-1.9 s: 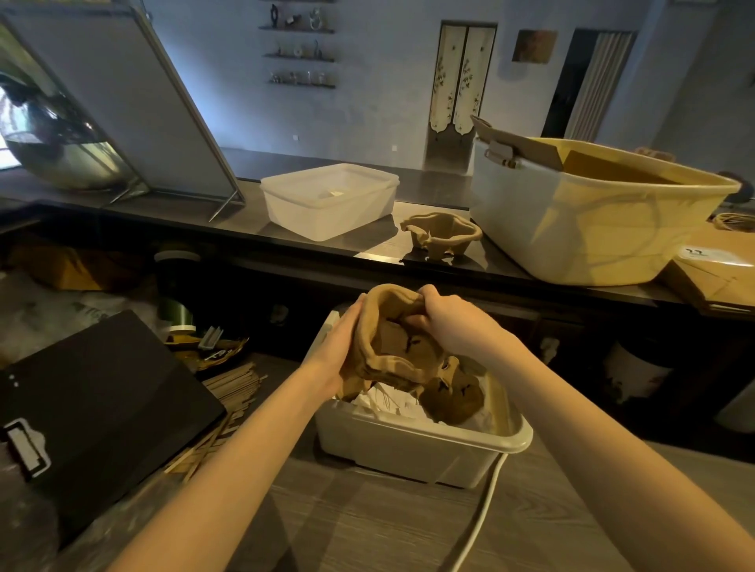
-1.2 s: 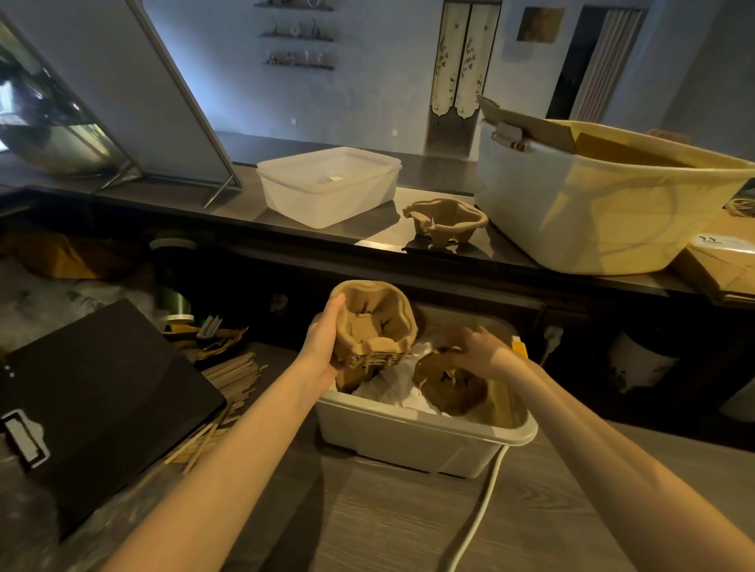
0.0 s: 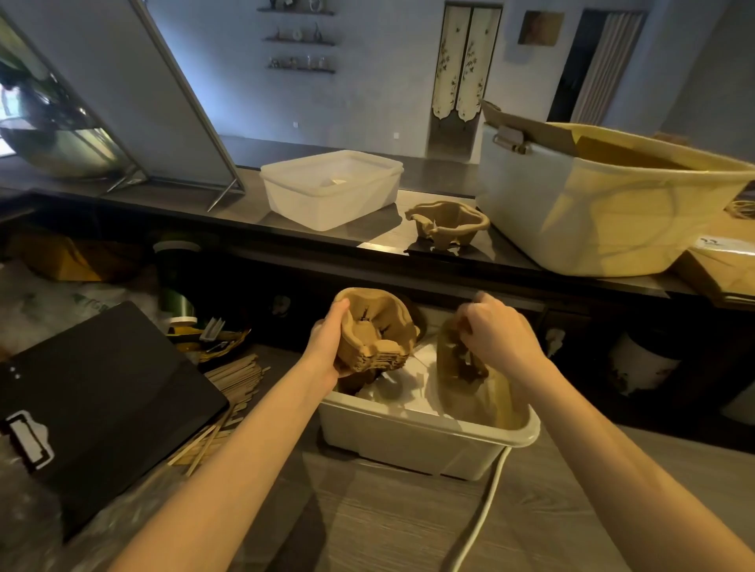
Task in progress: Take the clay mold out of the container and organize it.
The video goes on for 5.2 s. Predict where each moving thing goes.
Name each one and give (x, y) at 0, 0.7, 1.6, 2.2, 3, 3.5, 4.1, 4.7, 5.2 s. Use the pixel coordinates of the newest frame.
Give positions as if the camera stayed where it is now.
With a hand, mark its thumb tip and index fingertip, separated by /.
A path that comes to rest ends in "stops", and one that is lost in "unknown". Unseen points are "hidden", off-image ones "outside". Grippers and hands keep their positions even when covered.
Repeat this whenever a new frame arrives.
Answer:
stack of brown pulp cup holders: (374, 333) (384, 326) (380, 328) (317, 306) (326, 309) (372, 319) (377, 327) (364, 317) (324, 306)
brown pulp cup holder: (460, 354) (404, 296) (385, 310) (316, 294) (328, 296) hidden hidden hidden hidden
brown pulp cup holder: hidden hidden hidden (386, 323) (410, 308) (407, 284) (387, 293) (365, 298) (325, 295)
left hand: (347, 301)/(349, 315) (352, 291)/(369, 301) (346, 290)/(372, 300) (284, 287)/(294, 289) (300, 288)/(299, 295) (357, 290)/(360, 305) (344, 289)/(374, 318) (324, 281)/(367, 299) (290, 284)/(313, 285)
right hand: (455, 326)/(453, 315) (432, 298)/(442, 293) (415, 310)/(422, 313) (394, 322)/(400, 305) (403, 321)/(414, 275) (404, 290)/(412, 248) (419, 305)/(410, 298) (393, 291)/(393, 273) (372, 302)/(366, 301)

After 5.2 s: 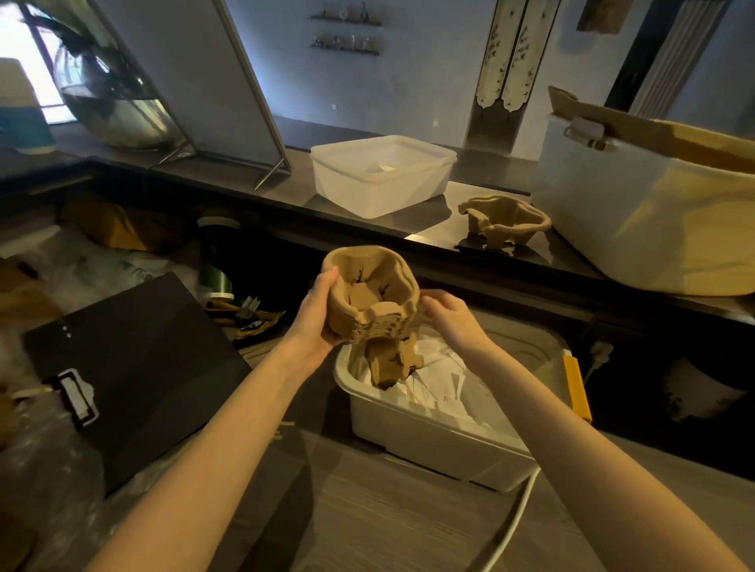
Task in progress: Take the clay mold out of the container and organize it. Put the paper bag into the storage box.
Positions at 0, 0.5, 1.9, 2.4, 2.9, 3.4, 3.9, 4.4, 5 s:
stack of brown pulp cup holders: (370, 297) (339, 293) (355, 292) (386, 304) (406, 313) (431, 377) (382, 505) (378, 512) (375, 510)
brown pulp cup holder: (372, 285) (340, 285) (360, 280) hidden hidden hidden hidden hidden hidden
brown pulp cup holder: (392, 360) (387, 355) (447, 295) (417, 269) (410, 297) (441, 372) (387, 501) (380, 506) hidden
left hand: (338, 271)/(360, 274) (306, 271)/(318, 274) (337, 272)/(314, 286) (379, 276)/(348, 287) (364, 282)/(385, 291) (387, 343)/(409, 334) (329, 463)/(348, 480) (344, 474)/(327, 482) (388, 385)/(399, 390)
right hand: (418, 296)/(410, 294) (378, 340)/(385, 313) (447, 308)/(463, 298) (412, 301)/(428, 295) (451, 281)/(428, 299) (480, 351)/(453, 359) (417, 489)/(411, 473) (406, 503)/(403, 498) (452, 439)/(434, 443)

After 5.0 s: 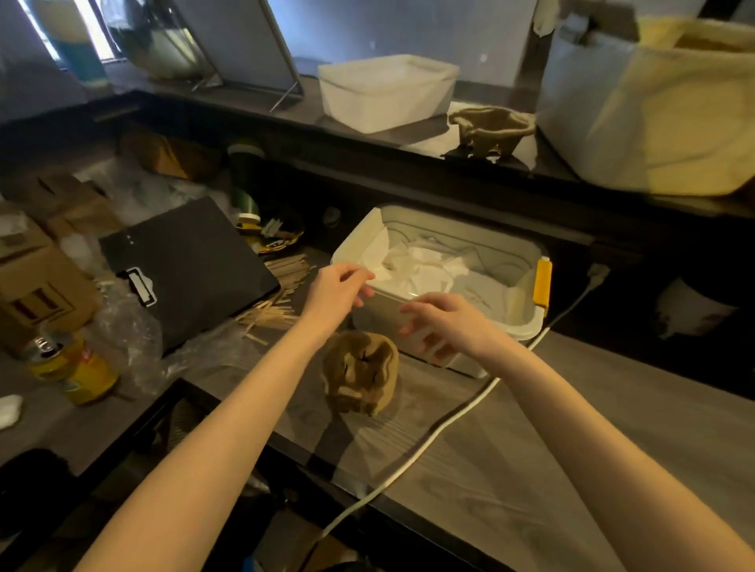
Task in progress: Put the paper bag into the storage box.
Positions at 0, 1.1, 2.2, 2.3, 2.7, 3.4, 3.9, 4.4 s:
bunch of white paper napkins: (439, 271) (439, 271) (423, 283) (424, 284) (421, 288) (420, 283) (438, 255) (480, 221)
left hand: (364, 267)/(375, 273) (396, 222)/(409, 227) (399, 229)/(413, 233) (400, 228)/(414, 232) (393, 228)/(408, 229) (392, 227)/(406, 228) (384, 216)/(398, 220) (400, 199)/(414, 204)
right hand: (408, 303)/(397, 309) (432, 281)/(460, 277) (431, 329)/(444, 301) (434, 325)/(449, 306) (436, 322)/(442, 306) (428, 299)/(437, 297) (436, 281)/(456, 254) (471, 241)/(498, 205)

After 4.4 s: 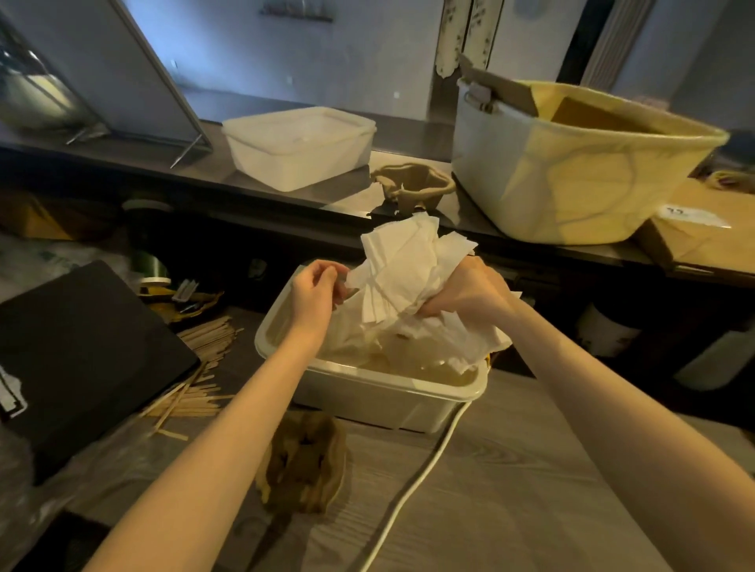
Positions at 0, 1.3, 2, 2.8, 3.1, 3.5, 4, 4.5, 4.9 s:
grey plastic bin with orange latch: (373, 360) (373, 360) (373, 360) (377, 329) (375, 307) (374, 301) (407, 303) stops
bunch of white paper napkins: (415, 285) (541, 411) (569, 421) stops
left hand: (329, 264)/(345, 269) (471, 325)/(490, 338) (417, 328)/(431, 341) (348, 330)/(352, 334) (350, 308)/(357, 311) (372, 306)/(374, 311) (521, 264)/(537, 278) (678, 220)/(692, 233) (702, 215)/(663, 216)
right hand: (408, 304)/(430, 260) (542, 411)/(591, 392) (503, 348)/(511, 338) (459, 340)/(457, 336) (458, 316)/(458, 316) (479, 309)/(484, 308) (616, 275)/(595, 273) outside outside

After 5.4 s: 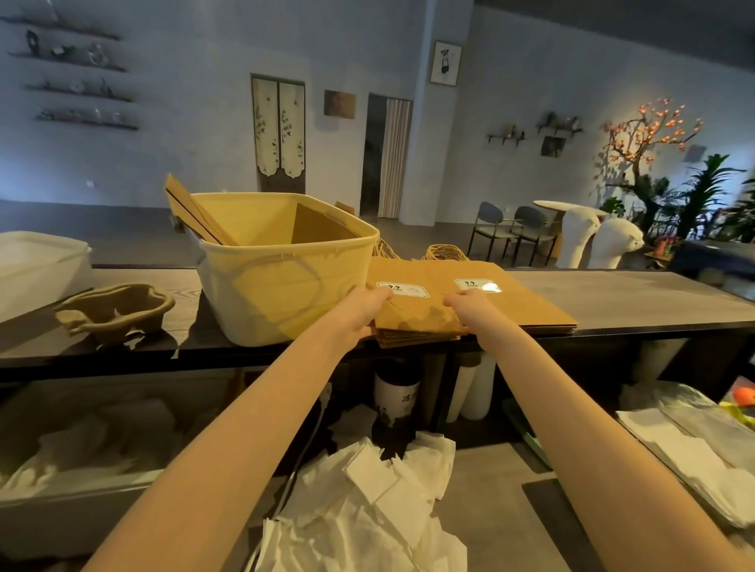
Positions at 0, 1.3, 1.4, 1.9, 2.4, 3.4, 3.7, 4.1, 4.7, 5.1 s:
brown paper bag with white label: (413, 295) (414, 282) (415, 282) (408, 276) (383, 274) (310, 184) (303, 227) (311, 231) (317, 222) (317, 222)
left hand: (394, 293)/(384, 292) (391, 300)/(388, 292) (394, 300)/(389, 287) (377, 200)/(379, 199) (322, 136)/(316, 120) (277, 174)/(285, 196) (281, 184)/(290, 206) (283, 188)/(291, 209) (303, 186)/(313, 203) (400, 254)/(407, 267)
right hand: (444, 299)/(454, 294) (445, 304)/(443, 301) (448, 297)/(450, 292) (424, 232)/(424, 190) (399, 238)/(399, 223) (339, 173)/(348, 169) (327, 231)/(327, 213) (337, 228)/(339, 219) (349, 190)/(360, 198) (440, 262)/(442, 279)

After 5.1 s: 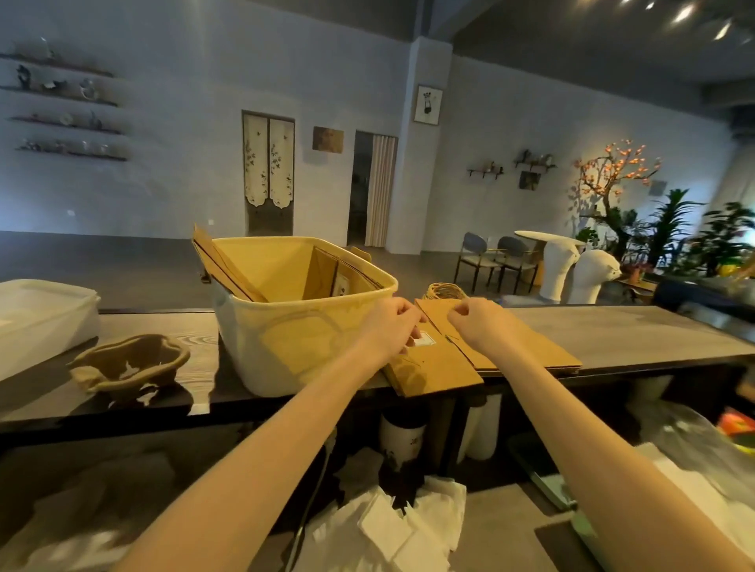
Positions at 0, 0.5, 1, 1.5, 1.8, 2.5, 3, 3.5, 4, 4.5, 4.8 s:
brown paper bag with white label: (432, 354) (417, 345) (427, 330) (424, 330) (404, 324) (355, 231) (335, 265) (337, 281) (341, 276) stops
left hand: (417, 305)/(425, 317) (405, 347)/(395, 344) (408, 339)/(395, 334) (406, 287)/(404, 274) (352, 236)/(363, 229) (289, 228)/(292, 230) (298, 240)/(306, 252) (299, 242)/(308, 256) (386, 285)/(397, 304) (404, 344)/(400, 343) (405, 340)/(396, 339)
right hand: (452, 309)/(454, 324) (456, 350)/(463, 344) (472, 322)/(467, 311) (451, 304)/(458, 276) (407, 307)/(415, 274) (380, 204)/(376, 211) (332, 258)/(326, 239) (337, 283)/(345, 263) (434, 296)/(439, 296) (446, 352)/(461, 355) (443, 345)/(460, 352)

